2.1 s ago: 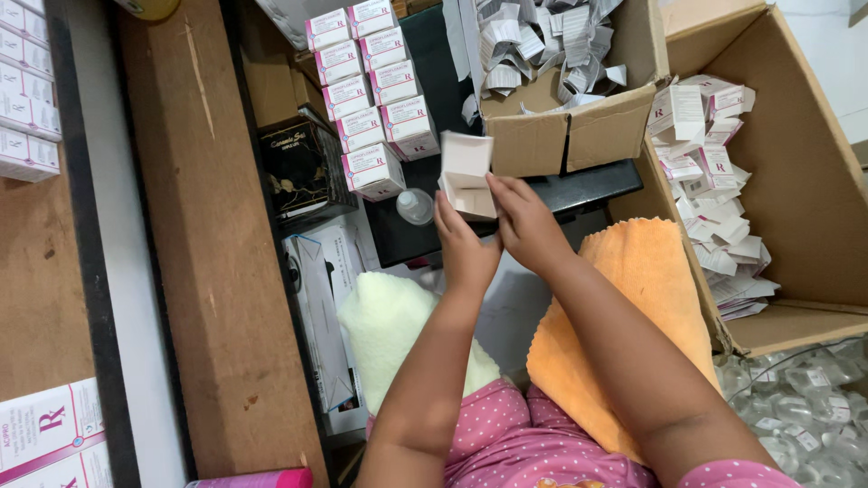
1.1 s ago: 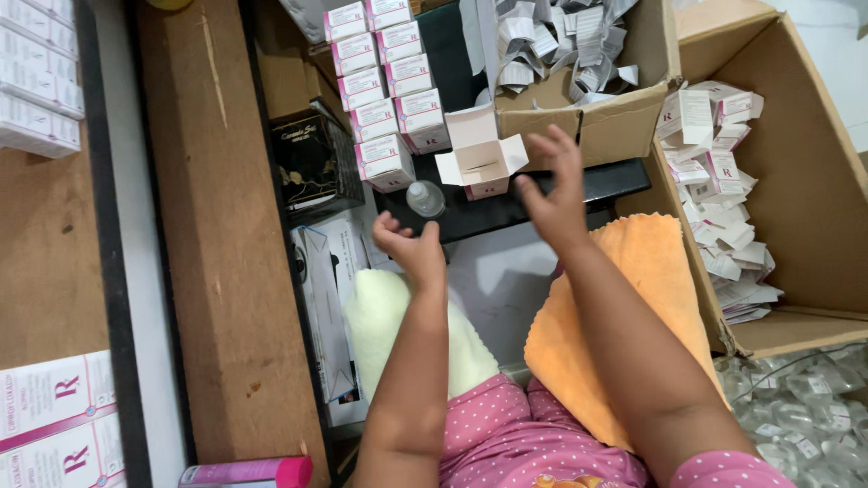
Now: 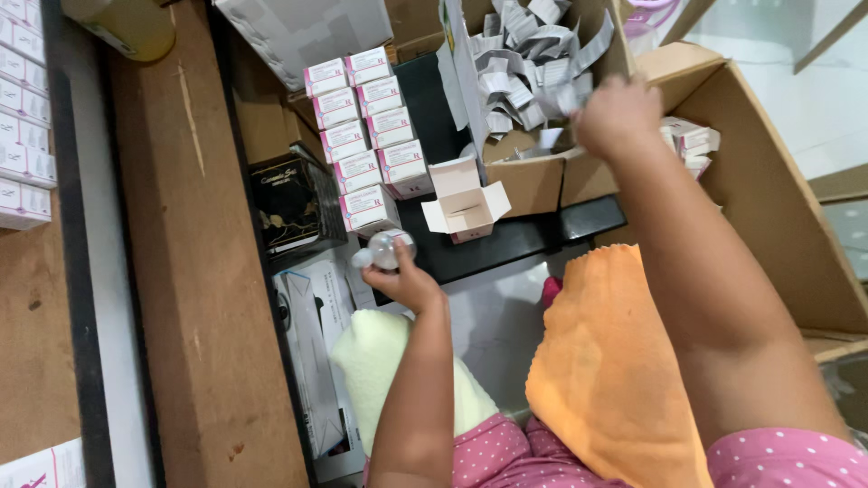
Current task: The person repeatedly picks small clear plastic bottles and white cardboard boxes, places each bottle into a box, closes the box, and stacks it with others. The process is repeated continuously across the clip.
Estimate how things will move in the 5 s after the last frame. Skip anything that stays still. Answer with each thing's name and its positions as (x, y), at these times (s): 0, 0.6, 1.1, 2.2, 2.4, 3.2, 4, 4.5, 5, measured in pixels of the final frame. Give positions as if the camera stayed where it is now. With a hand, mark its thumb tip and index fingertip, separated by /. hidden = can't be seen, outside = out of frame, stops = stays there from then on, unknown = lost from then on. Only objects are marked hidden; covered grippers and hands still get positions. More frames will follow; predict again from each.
small clear plastic bottle: (387, 251) (439, 269) (481, 282) (473, 262) (466, 263) (472, 259) (485, 263) (490, 256) (574, 209)
folded paper leaflet: hidden (523, 216) (503, 238) (505, 253) (505, 260) (492, 271) (480, 276) (489, 264) (563, 220)
left hand: (396, 242)/(371, 253) (436, 286)/(428, 246) (501, 313)/(468, 262) (491, 284)/(456, 257) (495, 283)/(446, 254) (503, 276)/(446, 272) (511, 292)/(452, 258) (506, 283)/(470, 254) (485, 261)/(406, 229)
right hand: (573, 115)/(600, 106) (557, 228)/(571, 208) (527, 255)/(517, 238) (511, 268)/(520, 267) (512, 269)/(516, 266) (506, 281)/(503, 267) (483, 291)/(501, 258) (489, 284)/(511, 247) (582, 233)/(578, 213)

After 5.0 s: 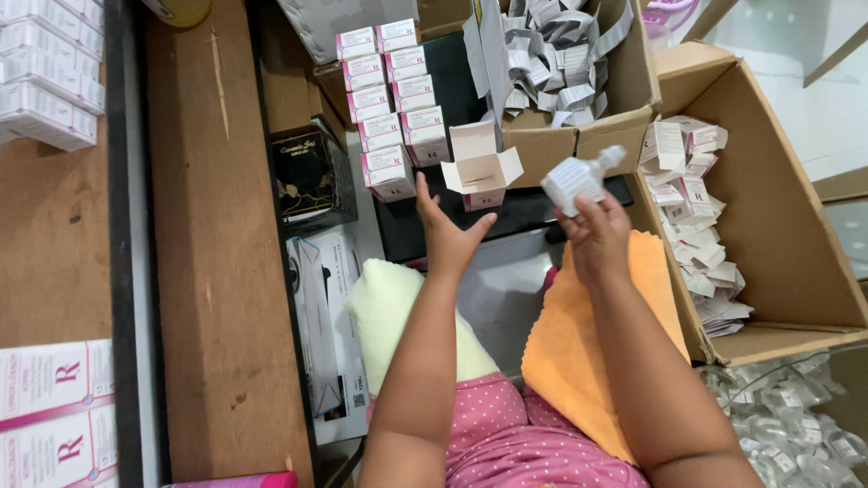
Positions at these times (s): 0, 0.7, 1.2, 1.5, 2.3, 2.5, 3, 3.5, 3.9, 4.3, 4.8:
white and pink medicine carton: (480, 172) (475, 172) (469, 177) (476, 181) (481, 187) (489, 188) (481, 182) (486, 190) (479, 190) (475, 181) (470, 178)
small clear plastic bottle: (579, 178) (526, 167) (507, 183) (489, 187) (495, 183) (508, 184) (505, 185) (506, 192) (491, 192) (481, 188) (479, 186)
folded paper leaflet: (568, 186) (520, 177) (505, 194) hidden hidden hidden hidden hidden hidden hidden hidden
left hand: (490, 219)/(420, 180) (498, 210)/(436, 167) (496, 219)/(463, 181) (493, 218)/(469, 182) (495, 223)/(470, 183) (494, 226)/(479, 180) (497, 219)/(469, 176) (499, 224)/(480, 178) (487, 213)/(470, 177) (481, 212)/(448, 165) (478, 208)/(437, 175)
right hand: (585, 197)/(583, 181) (527, 192)/(540, 157) (506, 204)/(525, 169) (488, 212)/(507, 172) (493, 211)/(517, 160) (503, 205)/(528, 164) (494, 205)/(521, 163) (497, 213)/(516, 171) (481, 216)/(499, 175) (475, 216)/(497, 171) (467, 214)/(461, 189)

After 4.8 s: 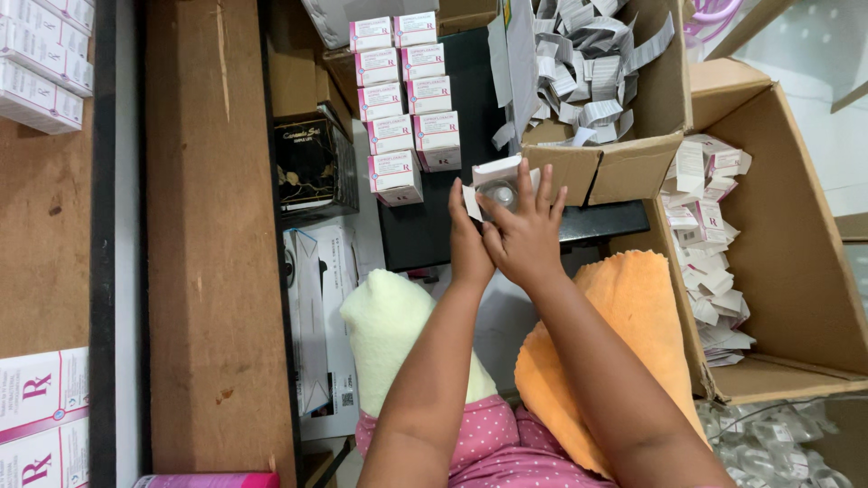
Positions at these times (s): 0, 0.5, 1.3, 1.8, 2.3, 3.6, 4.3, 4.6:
white and pink medicine carton: (498, 192) (497, 188) (492, 205) (492, 202) (493, 198) (460, 159) stops
left hand: (496, 218)/(455, 182) (485, 217)/(472, 191) (485, 227)/(485, 192) (487, 222)/(471, 194) (487, 221)/(472, 186) (470, 202)/(448, 185) (837, 455)/(850, 442) (712, 429)/(717, 418)
right hand: (486, 225)/(480, 199) (483, 227)/(488, 218) (515, 209)/(516, 169) (508, 217)/(499, 207) (507, 215)/(501, 208) (491, 211)/(515, 154) (792, 441)/(801, 418) (696, 459)/(696, 463)

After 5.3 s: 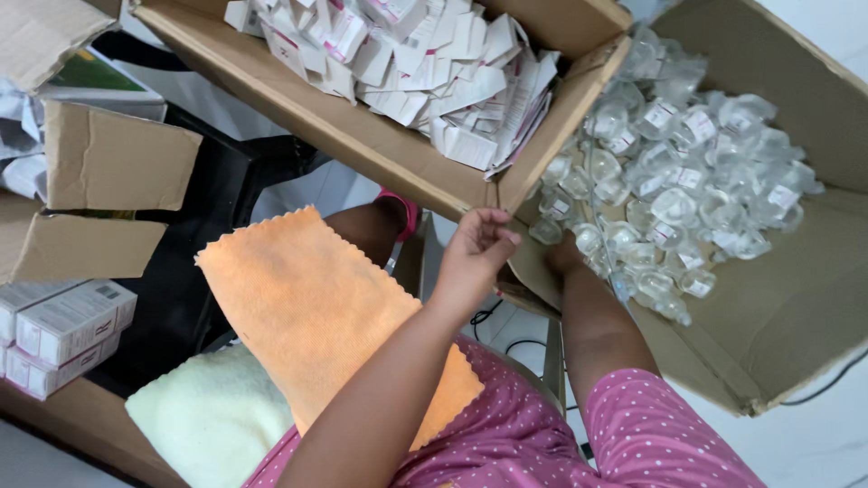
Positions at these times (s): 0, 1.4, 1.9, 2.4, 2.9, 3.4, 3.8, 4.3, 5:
small clear plastic bottle: hidden (347, 300) (353, 309) outside (18, 477) outside stops
white and pink medicine carton: hidden hidden hidden outside (44, 357) (44, 398) (42, 416) (8, 427) (38, 412)
left hand: (516, 240)/(506, 219) (465, 268)/(418, 220) (467, 285)/(420, 235) (93, 372)/(12, 418) (123, 363)/(93, 388) (103, 416)/(30, 477) (115, 403)/(30, 441) (94, 421)/(43, 456) (109, 421)/(43, 462)
right hand: (549, 248)/(567, 226) (440, 119)/(442, 88) (425, 138)/(430, 115) (65, 84)/outside (38, 315)/(35, 303) (70, 374)/(41, 370) (86, 408)/(67, 416) (45, 413)/(22, 402) (48, 390)/(54, 381)

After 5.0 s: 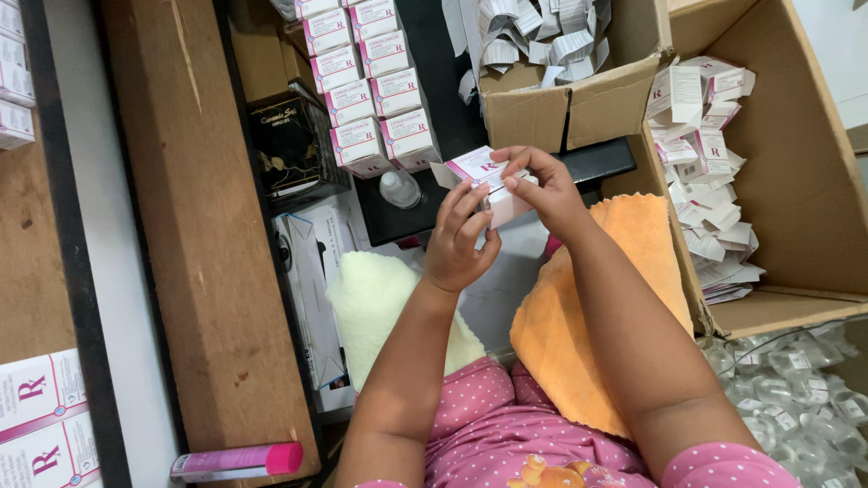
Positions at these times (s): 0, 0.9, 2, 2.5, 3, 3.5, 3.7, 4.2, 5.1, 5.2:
small clear plastic bottle: (399, 188) (399, 188) (399, 188) (399, 188) (399, 188) (399, 188) (399, 188) (399, 188) (414, 177) (411, 175)
white and pink medicine carton: (488, 183) (498, 194) (497, 205) (485, 189) (480, 182) (482, 177) (488, 167) (489, 147) stops
left hand: (491, 224)/(488, 212) (459, 189)/(450, 172) (504, 238)/(489, 195) (503, 215)/(455, 166) (503, 214)/(445, 171) (496, 208)/(453, 180) (505, 217)/(459, 175) (506, 218)/(452, 166) (447, 187)/(392, 176) (444, 183)/(395, 171)
right hand: (508, 180)/(509, 179) (509, 205)/(501, 161) (509, 174)/(521, 157) (489, 202)/(495, 168) (483, 214)/(506, 161) (479, 205)/(502, 153) (485, 193)/(508, 146) (484, 186)/(535, 119) (593, 33)/(585, 32) (583, 41)/(580, 35)

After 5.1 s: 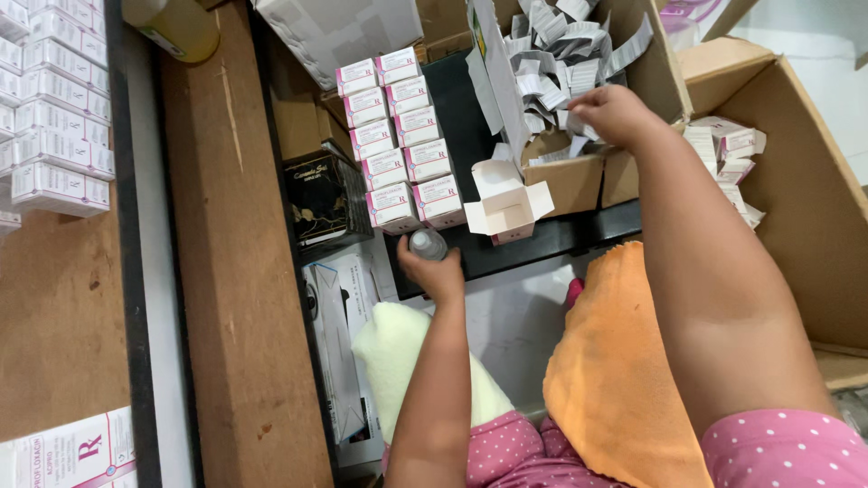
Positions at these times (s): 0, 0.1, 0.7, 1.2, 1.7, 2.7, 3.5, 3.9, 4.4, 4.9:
small clear plastic bottle: (427, 244) (424, 242) (438, 271) (495, 311) (500, 324) (506, 310) (518, 279) (585, 249) (503, 227) (500, 227)
white and pink medicine carton: (507, 209) (507, 209) (507, 209) (507, 209) (507, 209) (507, 209) (507, 209) (507, 209) (491, 221) (493, 216)
folded paper leaflet: (579, 123) (575, 126) (586, 180) (514, 249) (498, 268) (503, 302) (510, 280) (572, 245) (510, 229) (511, 231)
left hand: (455, 248)/(403, 240) (452, 244)/(406, 234) (447, 269)/(419, 245) (523, 308)/(426, 259) (525, 309)/(459, 271) (528, 321)/(482, 266) (527, 296)/(504, 282) (519, 277)/(469, 247) (526, 274)/(482, 239) (516, 276)/(481, 234)
right hand: (580, 112)/(573, 111) (573, 119)/(569, 114) (662, 218)/(618, 166) (640, 261)/(536, 234) (628, 261)/(528, 255) (507, 314)/(507, 270) (521, 305)/(526, 253) (567, 259)/(581, 223) (501, 241)/(524, 200) (500, 244)/(527, 202)

